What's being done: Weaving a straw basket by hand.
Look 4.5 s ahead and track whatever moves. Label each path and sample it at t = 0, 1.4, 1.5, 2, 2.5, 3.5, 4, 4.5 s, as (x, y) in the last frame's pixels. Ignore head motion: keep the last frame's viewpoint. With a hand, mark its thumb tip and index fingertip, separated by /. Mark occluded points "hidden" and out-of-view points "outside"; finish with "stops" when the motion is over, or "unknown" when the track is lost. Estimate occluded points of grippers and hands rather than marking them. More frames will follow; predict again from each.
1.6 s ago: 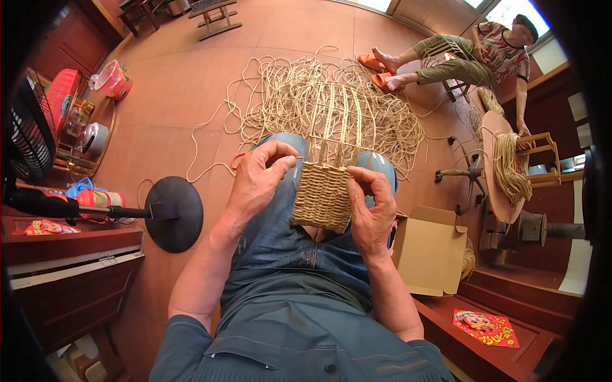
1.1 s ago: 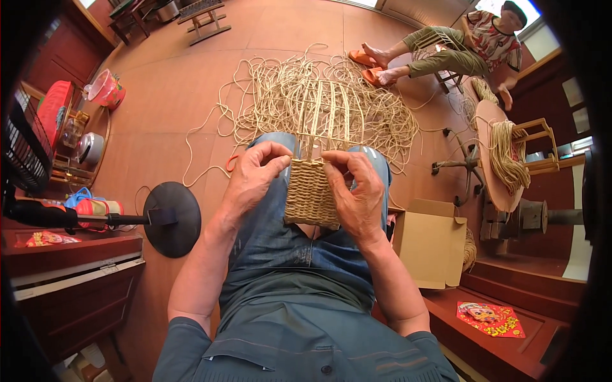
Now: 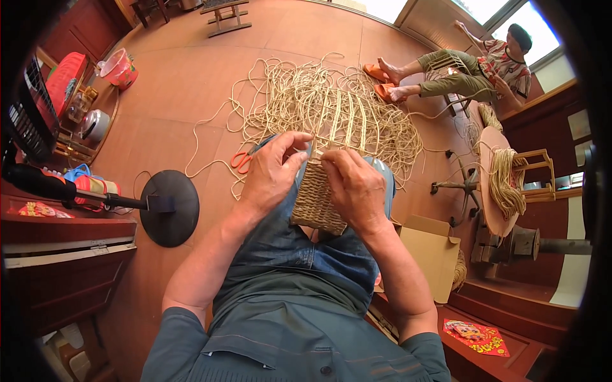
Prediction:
long straw weaving cord: (310, 153) (262, 176) (262, 176) (259, 175) (264, 174) (261, 172) (283, 165) (303, 159)
left hand: (304, 155)/(311, 138) (330, 158)/(327, 155) (330, 157)/(326, 155) (331, 159)/(328, 155) (333, 159)/(326, 158) (329, 163)/(327, 161) (294, 158)/(295, 141) (295, 162)/(290, 160)
right hand: (329, 163)/(329, 158) (340, 165)/(354, 143) (340, 165)/(353, 143) (339, 164)/(353, 144) (338, 164)/(352, 144) (342, 166)/(345, 145) (359, 172)/(383, 150) (318, 172)/(319, 160)

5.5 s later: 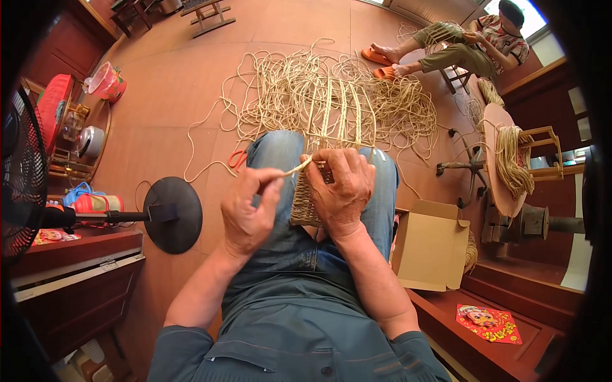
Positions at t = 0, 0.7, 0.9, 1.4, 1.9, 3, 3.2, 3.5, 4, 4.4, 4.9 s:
long straw weaving cord: (296, 169) (291, 131) (290, 131) (280, 149) (300, 154) (239, 193) (233, 202) (227, 212) (213, 227) (219, 221) (282, 175)
left hand: (277, 181)/(277, 175) (292, 150)/(302, 129) (295, 160)/(306, 125) (301, 173)/(314, 156) (294, 157)/(295, 154) (194, 222)/(185, 227) (188, 237)/(179, 242) (183, 246)/(185, 261) (160, 299)/(160, 306) (125, 307)/(130, 316) (261, 245)/(260, 239)
right hand: (310, 158)/(320, 163) (310, 163)/(314, 158) (313, 166)/(314, 158) (314, 168)/(313, 157) (313, 168)/(312, 159) (287, 173)/(296, 171) (286, 174)/(295, 171) (284, 175)/(293, 173) (290, 166)/(301, 169) (316, 152)/(320, 153) (334, 141)/(337, 143)

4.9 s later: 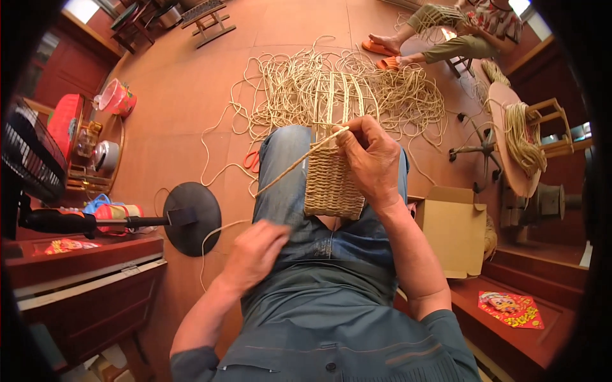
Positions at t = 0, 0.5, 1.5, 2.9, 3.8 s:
long straw weaving cord: (292, 166) (306, 126) (303, 127) (417, 121) (416, 125)
left hand: (277, 238)/(277, 232) (319, 147)/(316, 144) (324, 156)/(321, 145) (350, 147)/(349, 145) (352, 146)/(346, 147)
right hand: (338, 130)/(341, 132) (336, 124)/(343, 127) (336, 143)/(334, 104) (443, 138)/(448, 126) (361, 145)/(366, 123)

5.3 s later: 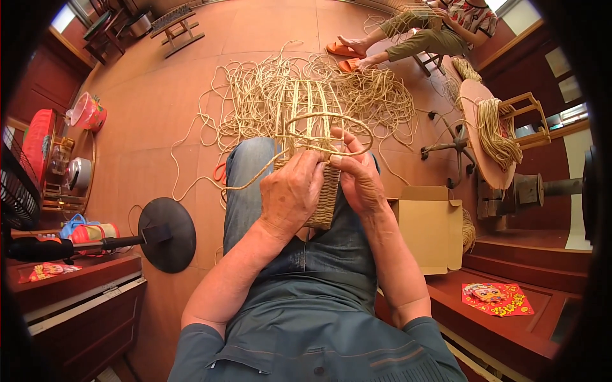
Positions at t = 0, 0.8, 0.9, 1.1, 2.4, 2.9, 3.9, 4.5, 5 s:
long straw weaving cord: (335, 116) (342, 147) (340, 162) (380, 165) (433, 197) (357, 172) (341, 172) (369, 173) (377, 176)
left hand: (322, 165)/(319, 161) (322, 164)/(320, 162) (321, 164)/(319, 162) (320, 166)/(317, 162) (160, 218)/(159, 218) (207, 198)/(206, 196) (254, 153)/(257, 149) (325, 161)/(332, 158) (330, 156)/(336, 170)
right hand: (333, 157)/(332, 129) (358, 156)/(365, 143) (368, 156)/(372, 143) (433, 158)/(436, 148) (523, 240)/(523, 242) (400, 162)/(398, 147) (362, 175)/(363, 158) (337, 175)/(333, 179) (331, 179)/(330, 189)

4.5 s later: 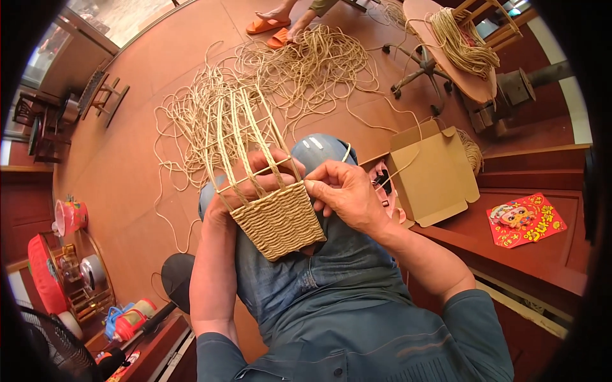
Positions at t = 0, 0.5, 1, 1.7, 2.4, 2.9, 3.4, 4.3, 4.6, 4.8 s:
partly woven straw basket: (268, 193) (272, 195) (262, 198) (262, 201) (259, 202) (277, 188) (264, 194) (266, 198) stops
long straw weaving cord: (344, 156) (354, 155) (331, 181) (306, 175) (382, 155) (423, 135) (371, 126) (317, 134) (311, 160) (306, 160)
left hand: (286, 180)/(294, 169) (289, 170)/(304, 178) (281, 187)/(297, 181) (275, 176)/(282, 176) (289, 197)/(285, 185) (305, 179)/(305, 167) (298, 176)/(295, 173) (300, 173)/(294, 147) stops
right hand: (307, 183)/(307, 186) (304, 188)/(309, 196) (322, 183)/(319, 169) (298, 185)/(298, 177) (488, 85)/(482, 120) (543, 112)/(537, 108) (466, 95)/(463, 94) (414, 91)/(412, 82) (315, 167)/(301, 148) (310, 172)/(301, 159)

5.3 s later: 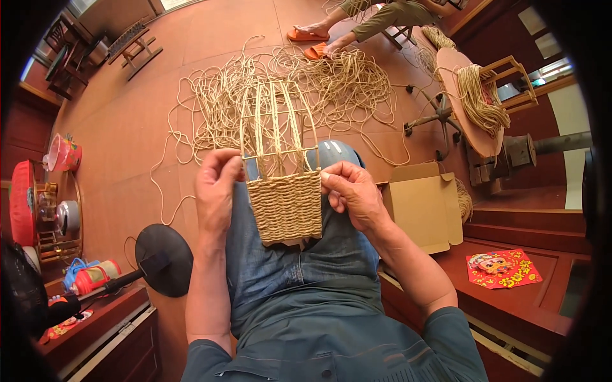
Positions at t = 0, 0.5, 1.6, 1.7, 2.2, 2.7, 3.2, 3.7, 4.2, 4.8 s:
partly woven straw basket: (283, 180) (291, 181) (296, 181) (295, 180) (287, 180) (283, 178) (280, 178) (275, 178) (284, 172) (278, 183)
long straw weaving cord: (321, 173) (330, 173) (330, 172) (329, 171) (313, 167) (292, 165) (185, 177) (122, 187) (225, 170) (308, 167)
left hand: (239, 157)/(240, 153) (303, 171)/(313, 169) (308, 177)/(310, 174) (308, 170)/(314, 165) (296, 165)/(302, 161) (278, 144)/(273, 154) (128, 155)/(131, 172) (29, 181)/(30, 190) (297, 173)/(299, 156) (309, 183)/(295, 176)
right hand: (324, 173)/(322, 178) (320, 179)/(325, 188) (315, 186)/(319, 192) (317, 186)/(320, 192) (321, 167)/(323, 144) (312, 167)/(315, 143) (307, 166)/(311, 145) (307, 168)/(308, 148) (308, 162)/(306, 144) (310, 181)/(311, 153)

